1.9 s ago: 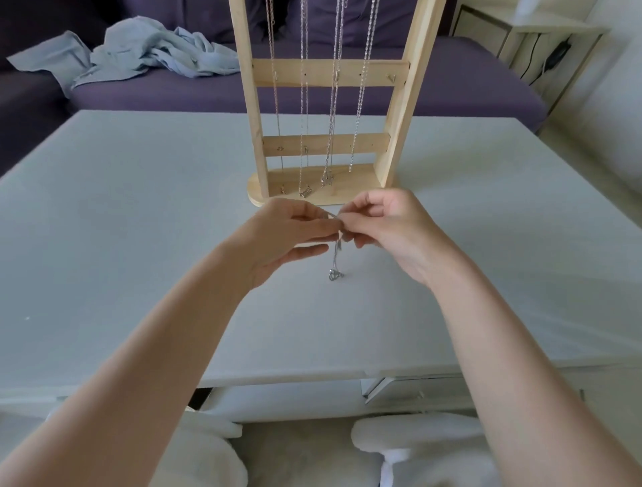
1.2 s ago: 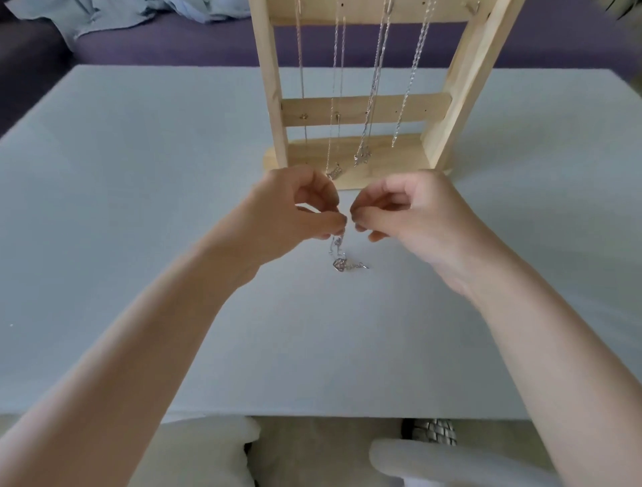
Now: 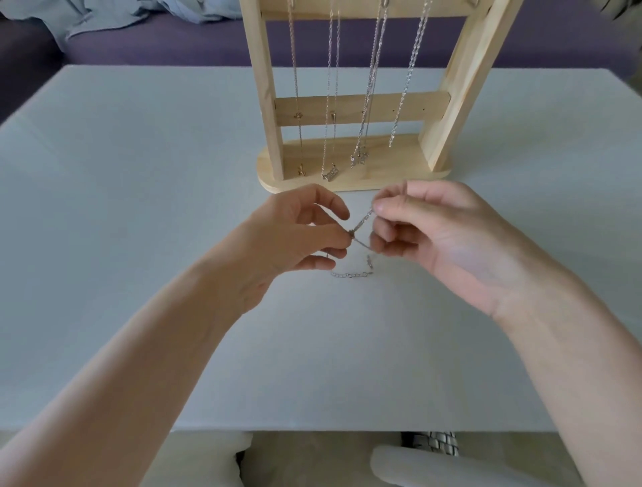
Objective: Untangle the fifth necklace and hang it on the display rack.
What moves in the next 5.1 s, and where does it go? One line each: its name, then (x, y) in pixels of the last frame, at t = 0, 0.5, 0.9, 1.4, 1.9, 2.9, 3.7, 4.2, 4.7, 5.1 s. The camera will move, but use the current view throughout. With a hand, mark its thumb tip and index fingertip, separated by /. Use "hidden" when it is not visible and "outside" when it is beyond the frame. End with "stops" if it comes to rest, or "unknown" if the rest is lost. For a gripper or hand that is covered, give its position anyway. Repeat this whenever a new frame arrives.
silver necklace with heart pendant: (361, 246) (378, 259) (364, 262) (376, 258) (379, 263) (370, 265) (365, 260) (378, 262) (377, 265) (367, 260)
left hand: (351, 241)/(352, 219) (358, 236)/(351, 207) (362, 236)/(357, 205) (373, 241)/(376, 218) (369, 239)/(379, 228) (373, 237)/(374, 245) (371, 235)/(372, 241) (377, 239)/(373, 256) (372, 244)/(365, 247) (362, 220)/(355, 203)
right hand: (370, 212)/(375, 217) (356, 241)/(366, 243) (366, 239)/(374, 240) (372, 238)/(378, 243) (369, 229)/(372, 236) (364, 242)/(375, 246) (364, 233)/(371, 195) (376, 239)/(389, 210) (379, 245)/(388, 213) (367, 244)/(379, 212)

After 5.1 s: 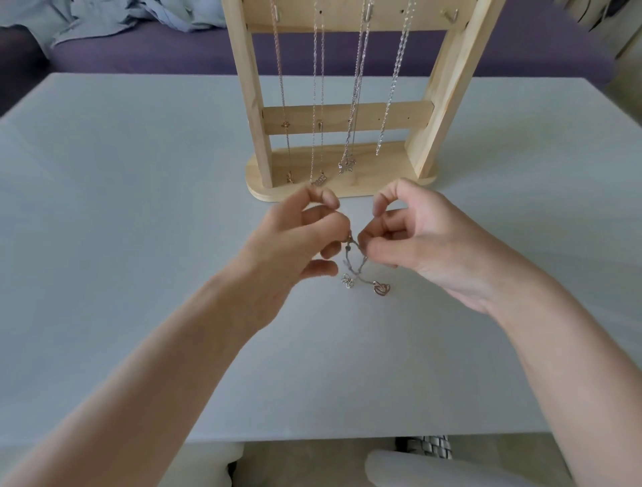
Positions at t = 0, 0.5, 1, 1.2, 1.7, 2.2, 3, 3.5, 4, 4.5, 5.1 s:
silver necklace with heart pendant: (356, 267) (353, 262) (362, 277) (356, 272) (369, 265) (356, 273) (360, 263) (354, 255) (347, 251) (388, 229) (358, 259)
left hand: (350, 227)/(342, 210) (346, 217)/(333, 206) (349, 248)/(356, 239) (351, 240)/(352, 246) (361, 240)/(351, 262) (344, 242)/(338, 247) (348, 233)/(362, 241) (339, 208)/(334, 215) (334, 186)/(326, 189) (332, 210)/(332, 232) (332, 238)/(340, 202)
right hand: (355, 251)/(367, 219) (346, 230)/(341, 236) (349, 248)/(355, 253) (351, 241)/(355, 245) (351, 234)/(362, 241) (344, 254)/(351, 260) (360, 239)/(370, 240) (369, 241)/(369, 249) (380, 204)/(379, 208) (400, 198)/(388, 206) (409, 210)/(368, 211)

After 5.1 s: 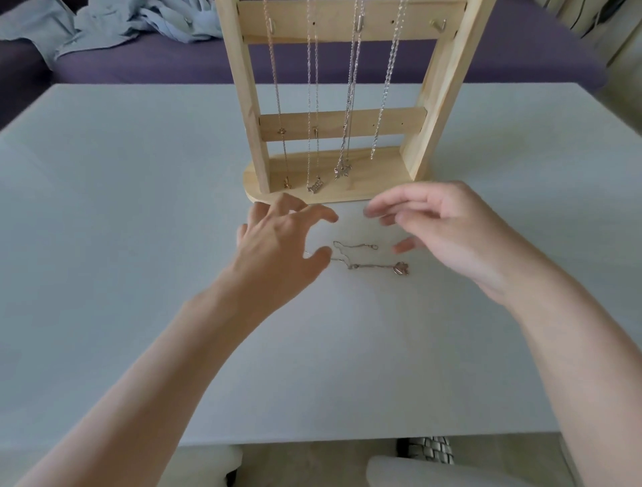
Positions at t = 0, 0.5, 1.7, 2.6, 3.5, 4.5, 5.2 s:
silver necklace with heart pendant: (355, 263) (379, 271) (362, 251) (350, 253) (357, 250) (361, 249) (356, 252)
left hand: (329, 242)/(337, 207) (358, 258)/(359, 254) (358, 236)/(361, 247) (346, 223)/(353, 237) (357, 223)/(360, 235) (362, 225)/(354, 217) (352, 227)/(355, 220)
right hand: (404, 214)/(364, 215) (401, 266)/(398, 271) (362, 242)/(367, 239) (352, 232)/(344, 221) (364, 224)/(367, 233) (367, 222)/(367, 241) (347, 237)/(345, 226)

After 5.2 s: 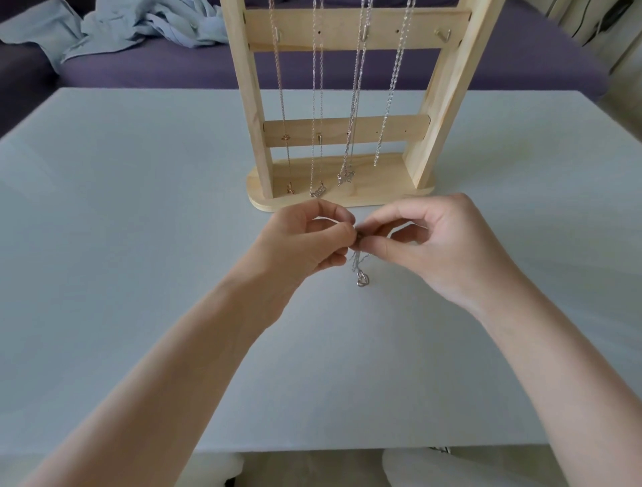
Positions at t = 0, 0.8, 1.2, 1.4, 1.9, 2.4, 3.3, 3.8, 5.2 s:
silver necklace with heart pendant: (358, 259) (371, 246) (371, 246) (367, 241) (363, 255) (363, 255) (371, 254) (370, 257) (368, 260)
left hand: (354, 234)/(357, 228) (364, 248)/(378, 239) (350, 239)/(367, 245) (358, 242)/(366, 252) (363, 217)/(353, 223) (343, 224)/(341, 229) (363, 240)/(361, 249) (372, 247)/(363, 233) (363, 254)/(368, 237)
right hand: (349, 244)/(348, 233) (384, 204)/(389, 221) (390, 207)/(403, 196) (395, 204)/(410, 195) (367, 240)/(368, 222) (367, 243)/(369, 250) (378, 230)/(390, 250) (372, 226)/(373, 244) (368, 239)/(372, 248)

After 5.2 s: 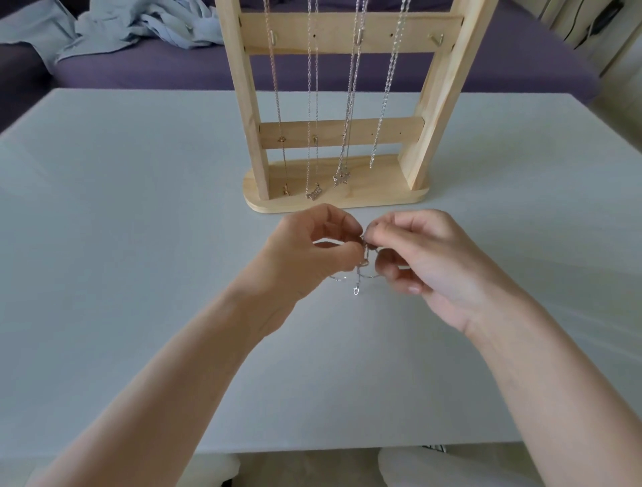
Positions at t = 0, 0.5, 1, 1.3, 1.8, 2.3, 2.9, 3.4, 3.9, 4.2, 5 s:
silver necklace with heart pendant: (363, 261) (364, 262) (367, 243) (370, 224) (375, 252) (376, 243) (359, 261) (357, 255) (369, 217) (336, 281) (324, 259)
left hand: (358, 255)/(363, 238) (353, 255)/(368, 254) (348, 237)/(357, 241) (337, 219)/(340, 215) (381, 257)/(383, 255) (343, 221)/(348, 228) (333, 211)/(331, 215) (324, 184)/(326, 192) (313, 194)/(317, 201) (318, 246)/(317, 258) (272, 206)/(296, 205)
right hand: (363, 240)/(367, 249) (369, 232)/(373, 240) (371, 210)/(383, 211) (374, 206)/(388, 195) (371, 209)/(375, 197) (376, 216)/(381, 209) (365, 225)/(366, 218) (374, 239)/(377, 255) (416, 181)/(407, 198) (373, 239)/(370, 247) (374, 243)/(365, 250)

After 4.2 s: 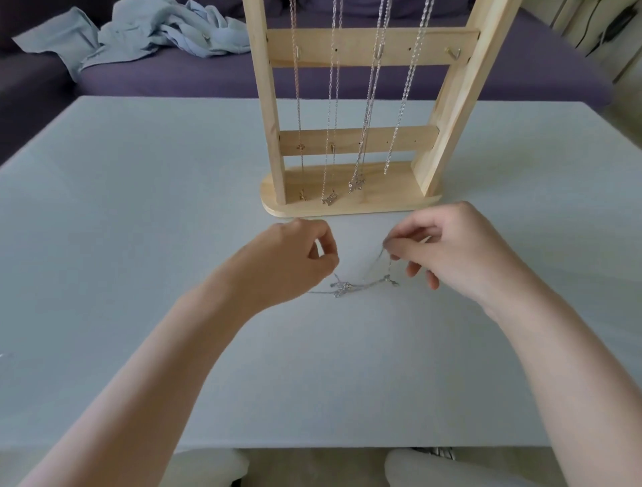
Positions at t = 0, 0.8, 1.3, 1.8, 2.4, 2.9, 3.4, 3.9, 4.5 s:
silver necklace with heart pendant: (353, 284) (341, 263) (333, 260) (337, 268) (337, 273) (345, 274) (377, 256) (359, 271) (353, 271)
left hand: (335, 251)/(335, 261) (291, 211)/(314, 211) (279, 209)/(292, 188) (297, 237)/(281, 215) (308, 231)/(316, 225) (351, 249)/(357, 252) (379, 240)/(381, 262) (373, 238)/(372, 226) (366, 242)/(352, 213)
right hand: (389, 244)/(387, 252) (390, 248)/(381, 255) (354, 254)/(350, 259) (366, 254)/(369, 269) (361, 249)/(348, 260) (354, 257)/(349, 265) (376, 239)/(382, 258) (377, 231)/(392, 249) (356, 232)/(359, 230)

